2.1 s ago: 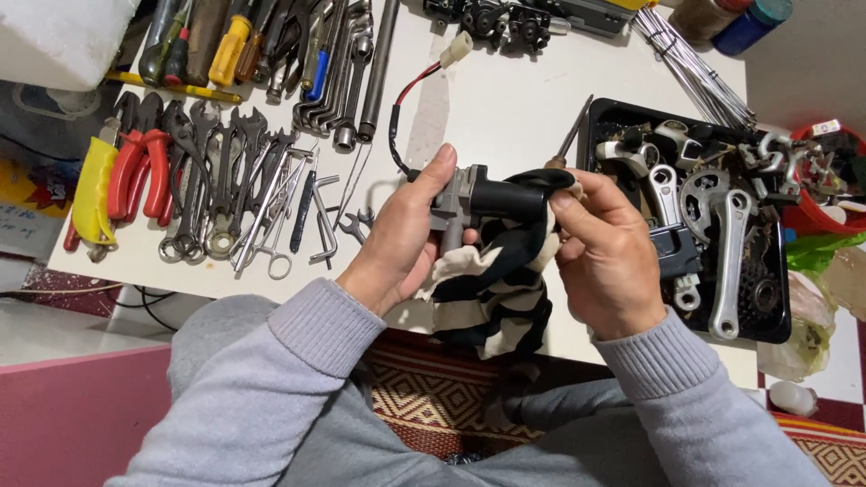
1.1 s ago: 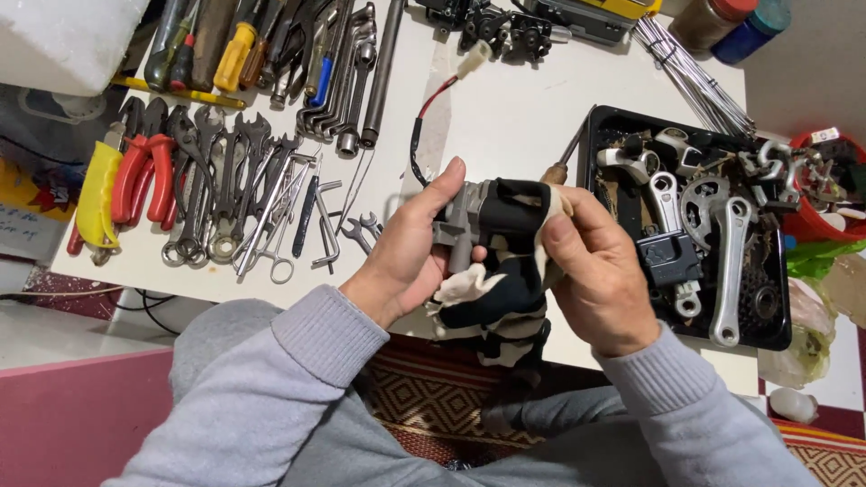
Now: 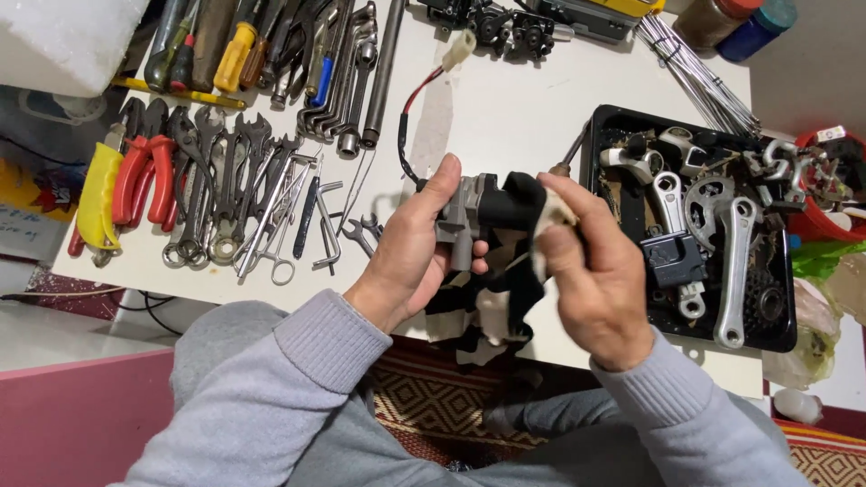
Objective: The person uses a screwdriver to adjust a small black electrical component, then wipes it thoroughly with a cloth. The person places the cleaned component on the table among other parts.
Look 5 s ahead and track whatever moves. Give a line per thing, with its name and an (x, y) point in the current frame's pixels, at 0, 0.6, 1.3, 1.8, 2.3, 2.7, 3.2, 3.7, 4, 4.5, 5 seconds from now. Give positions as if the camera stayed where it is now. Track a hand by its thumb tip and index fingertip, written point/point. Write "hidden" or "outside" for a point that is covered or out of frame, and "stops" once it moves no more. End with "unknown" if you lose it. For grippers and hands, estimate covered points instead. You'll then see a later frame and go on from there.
black and grey ignition switch with wire: (474, 207) (485, 217) (498, 231) (518, 231) (528, 218) (531, 217) (520, 201) (513, 192) (510, 187) (515, 203) (530, 193)
black and cream striped cloth: (503, 277) (505, 281) (504, 301) (522, 311) (538, 299) (532, 301) (536, 281) (541, 274) (542, 277) (540, 283) (556, 273)
left hand: (453, 155)/(493, 200) (477, 174)/(489, 213) (514, 171)/(480, 244) (520, 156)/(543, 217) (520, 185)/(529, 206) (516, 184)/(528, 187) (506, 159)/(518, 171) (495, 148)/(509, 165) (490, 143)/(500, 162) (503, 157)/(509, 189) (524, 146)/(526, 162)
right hand: (545, 230)/(543, 181) (515, 224)/(529, 219) (536, 208)/(561, 259) (557, 255)/(576, 207) (612, 213)/(593, 198) (591, 229)/(598, 182) (623, 188)/(613, 162) (624, 197)/(625, 167) (606, 198)/(608, 173) (602, 212)/(608, 183) (645, 180)/(666, 151)

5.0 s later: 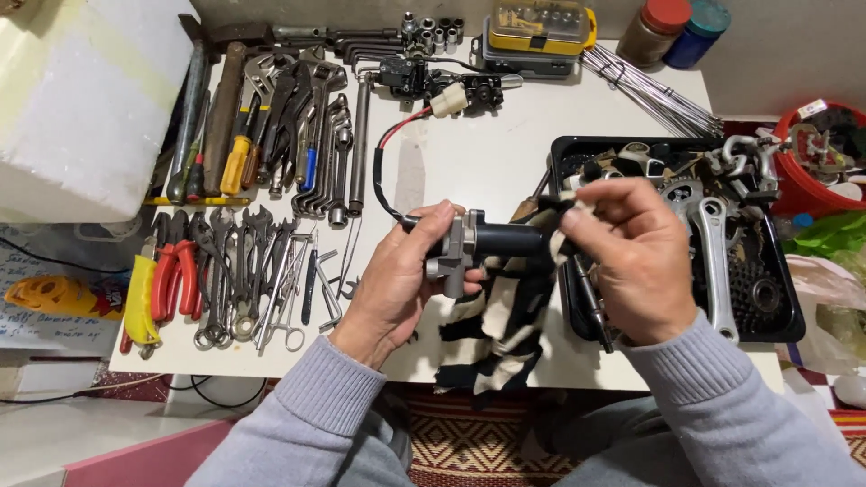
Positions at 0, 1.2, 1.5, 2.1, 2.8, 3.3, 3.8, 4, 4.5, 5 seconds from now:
black and grey ignition switch with wire: (468, 241) (458, 258) (458, 253) (461, 253) (457, 242) (455, 240) (454, 242) (458, 236) (460, 233) (442, 233)
black and cream striped cloth: (507, 304) (490, 303) (495, 304) (500, 305) (485, 298) (490, 292) (486, 293) (490, 293) (492, 288) (486, 298)
left hand: (449, 206)/(464, 214) (492, 235)/(480, 231) (502, 242)/(488, 235) (506, 239)/(491, 238) (494, 230)/(479, 228) (494, 223)/(484, 229) (466, 199)/(464, 229) (481, 204)/(476, 229) (456, 194)/(461, 213) (443, 186)/(457, 208)
right hand: (564, 213)/(578, 184) (489, 261)/(485, 235) (497, 257)/(496, 241) (513, 229)/(508, 215) (502, 252)/(507, 222) (515, 217)/(522, 185) (487, 244)/(485, 229) (498, 233)/(497, 215) (521, 210)/(527, 184) (487, 246)/(488, 210)

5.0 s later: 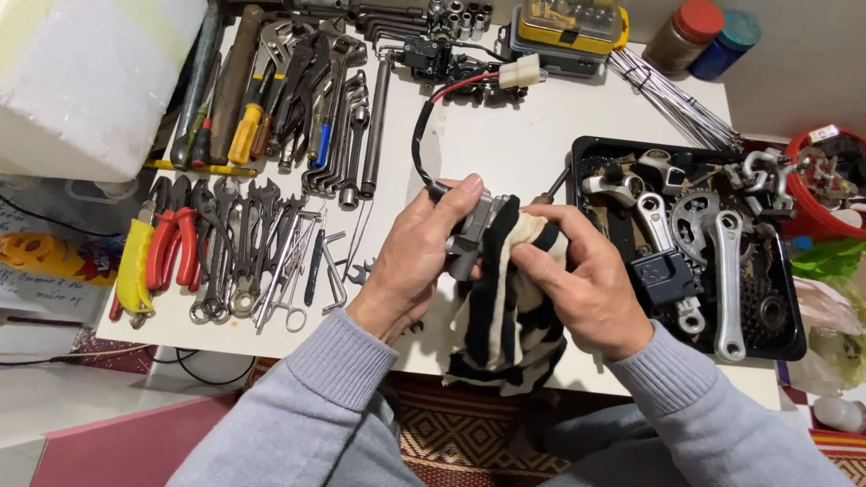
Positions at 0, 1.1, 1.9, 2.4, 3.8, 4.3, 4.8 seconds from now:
black and grey ignition switch with wire: (474, 227) (484, 247) (463, 196) (504, 222) (506, 206) (520, 209) (508, 211)
black and cream striped cloth: (511, 298) (518, 300) (530, 280) (511, 304) (511, 289) (521, 282) (521, 291)
left hand: (483, 178)/(489, 202) (492, 196)/(503, 223) (435, 151)/(442, 185) (486, 174)/(513, 211) (493, 183)/(495, 184) (515, 189)/(517, 189) (498, 189)/(497, 192)
right hand: (518, 245)/(520, 208) (555, 236)/(550, 244) (619, 185)/(592, 199) (552, 208)/(556, 182) (523, 268)/(518, 260) (538, 248)/(533, 237) (532, 248)/(530, 236)

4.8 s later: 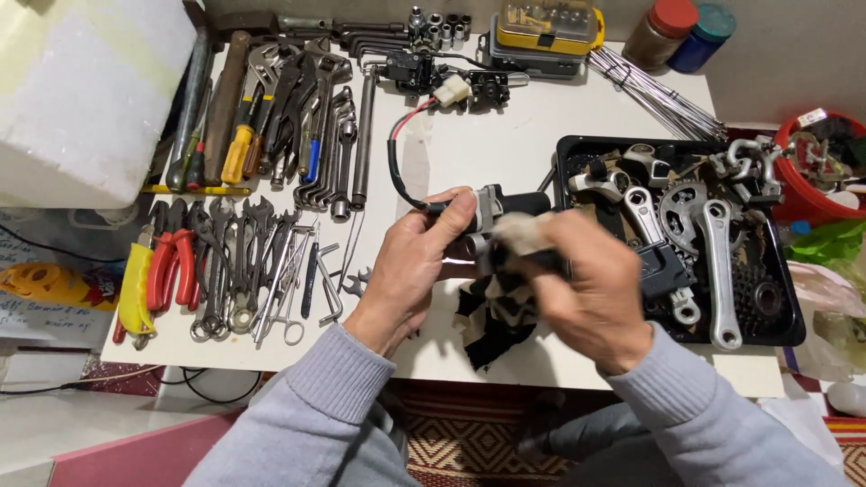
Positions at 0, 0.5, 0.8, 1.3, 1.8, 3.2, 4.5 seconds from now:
black and grey ignition switch with wire: (487, 214) (482, 235) (489, 224) (477, 235) (468, 243) (465, 238) (480, 240)
black and cream striped cloth: (503, 291) (512, 280) (518, 283) (505, 283) (489, 279) (507, 287) (516, 292)
left hand: (474, 193)/(477, 196) (472, 210)/(485, 202) (465, 191)/(460, 218) (464, 199)/(484, 210) (478, 196)/(486, 267) (492, 221)/(490, 244) (459, 222)/(486, 227)
right hand: (513, 248)/(508, 236) (527, 265)/(526, 199) (556, 257)/(550, 232) (529, 254)/(525, 227) (522, 269)/(499, 220) (517, 239)/(516, 215) (559, 271)/(524, 254)

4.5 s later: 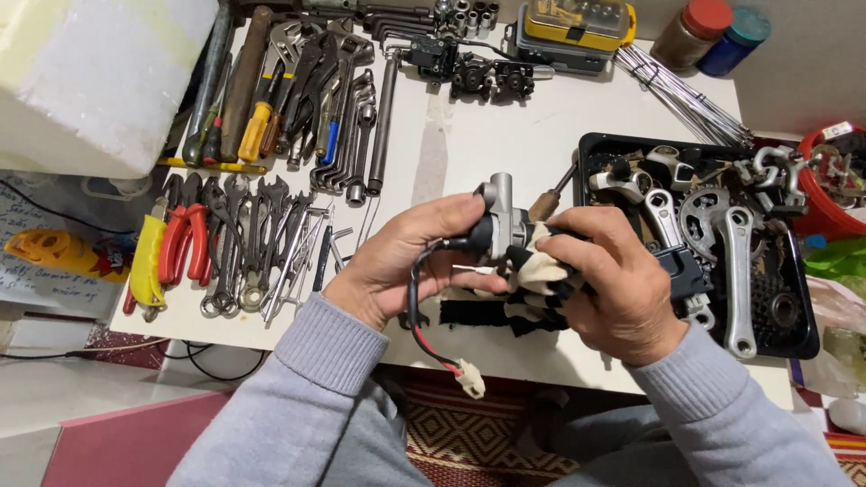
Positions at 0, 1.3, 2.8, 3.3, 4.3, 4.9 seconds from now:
black and grey ignition switch with wire: (501, 227) (517, 236) (515, 257) (514, 265) (509, 225) (494, 221)
black and cream striped cloth: (534, 281) (543, 297) (536, 297) (553, 300) (554, 281) (534, 291)
left hand: (481, 207)/(507, 215) (505, 224)/(525, 194) (531, 269)/(517, 195) (527, 294)/(528, 210) (511, 204)/(515, 230) (526, 213)/(505, 219)
right hand: (579, 263)/(546, 244) (552, 218)/(566, 191) (551, 248)/(529, 221) (548, 267)/(530, 238) (589, 227)/(576, 183) (553, 236)/(562, 217)

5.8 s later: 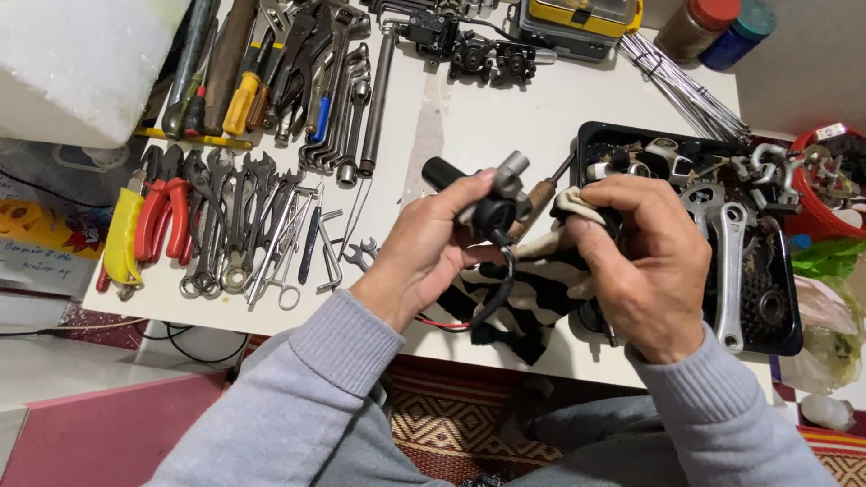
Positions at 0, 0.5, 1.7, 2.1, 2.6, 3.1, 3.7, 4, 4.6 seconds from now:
black and grey ignition switch with wire: (484, 199) (491, 204) (487, 193) (488, 205) (471, 192) (488, 207) (491, 197) (490, 189) (498, 179)
black and cream striped cloth: (530, 284) (523, 294) (528, 298) (504, 304) (540, 263) (541, 231) (613, 197) (544, 211) (526, 238)
left hand: (492, 178)/(506, 186) (497, 180)/(510, 181) (514, 184)/(514, 197) (524, 191)/(500, 206) (490, 172)/(503, 188) (510, 190)/(490, 211) (500, 175)/(499, 179) (500, 170)/(504, 163) (508, 188)/(514, 163)
right hand: (578, 220)/(584, 195) (550, 227)/(544, 203) (538, 226)/(542, 227) (540, 233)/(537, 234) (588, 190)/(586, 190) (538, 229)/(538, 181) (716, 136)/(692, 156) (578, 218)/(554, 174) (544, 218)/(550, 223)

